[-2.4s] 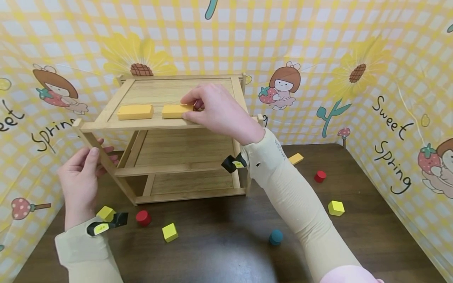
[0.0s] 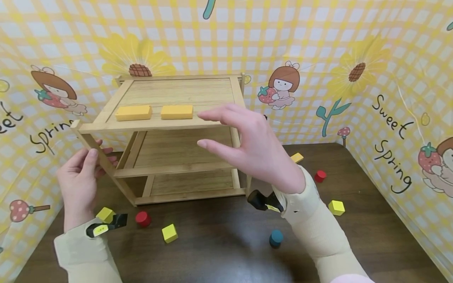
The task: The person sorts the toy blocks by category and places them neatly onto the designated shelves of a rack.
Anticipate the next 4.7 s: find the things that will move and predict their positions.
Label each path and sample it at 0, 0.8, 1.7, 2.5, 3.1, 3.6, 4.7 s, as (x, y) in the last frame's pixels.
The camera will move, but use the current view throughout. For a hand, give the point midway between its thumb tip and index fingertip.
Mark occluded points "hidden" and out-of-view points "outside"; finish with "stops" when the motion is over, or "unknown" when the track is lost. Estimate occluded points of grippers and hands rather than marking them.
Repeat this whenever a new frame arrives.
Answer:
right hand: (192, 131) (204, 155) (223, 164) (254, 155) (274, 145) (285, 138) (284, 138)

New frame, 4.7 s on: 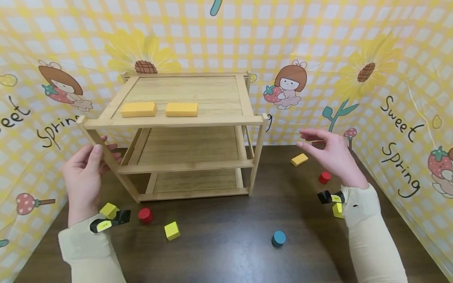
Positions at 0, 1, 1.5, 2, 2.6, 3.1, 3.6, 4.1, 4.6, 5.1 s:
right hand: (290, 139) (289, 144) (289, 154) (292, 158) (292, 158) (293, 158) (293, 163) (294, 161) stops

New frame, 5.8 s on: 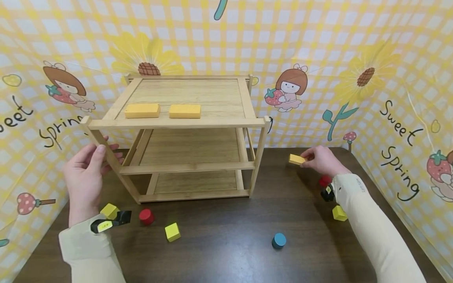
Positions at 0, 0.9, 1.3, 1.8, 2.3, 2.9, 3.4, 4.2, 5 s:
yellow-orange rectangular block: (297, 160) (296, 159) (294, 159) (294, 157) (292, 157) (292, 156) (292, 155) (290, 156) (286, 155)
right hand: (292, 161) (291, 161) (290, 160) (290, 159) (288, 158) (288, 158) (287, 158) (285, 157) (281, 157)

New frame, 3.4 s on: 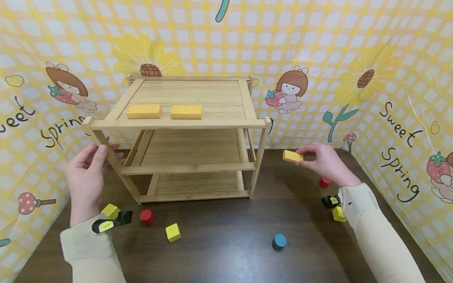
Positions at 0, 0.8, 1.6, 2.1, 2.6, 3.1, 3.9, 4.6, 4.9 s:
yellow-orange rectangular block: (292, 156) (290, 157) (286, 156) (283, 157) (282, 156) (278, 157) (266, 162) (252, 162) (245, 160)
right hand: (288, 159) (286, 158) (282, 158) (280, 158) (279, 158) (275, 158) (264, 163) (251, 162) (245, 161)

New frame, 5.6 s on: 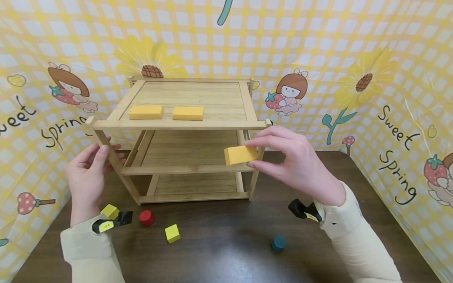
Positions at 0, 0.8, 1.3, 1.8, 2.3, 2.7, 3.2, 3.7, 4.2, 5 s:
yellow-orange rectangular block: (241, 155) (239, 139) (237, 128) (235, 119) (231, 111) stops
right hand: (240, 155) (238, 140) (236, 131) (235, 122) (229, 115) (228, 112) (229, 111) (228, 112) (230, 109) (248, 108)

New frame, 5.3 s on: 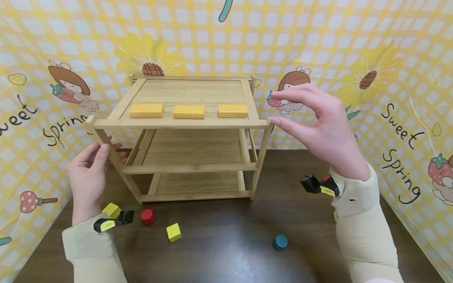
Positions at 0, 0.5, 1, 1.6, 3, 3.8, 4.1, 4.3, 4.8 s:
right hand: (265, 110) (298, 110) (324, 112) (340, 121) (323, 159) (318, 180) stops

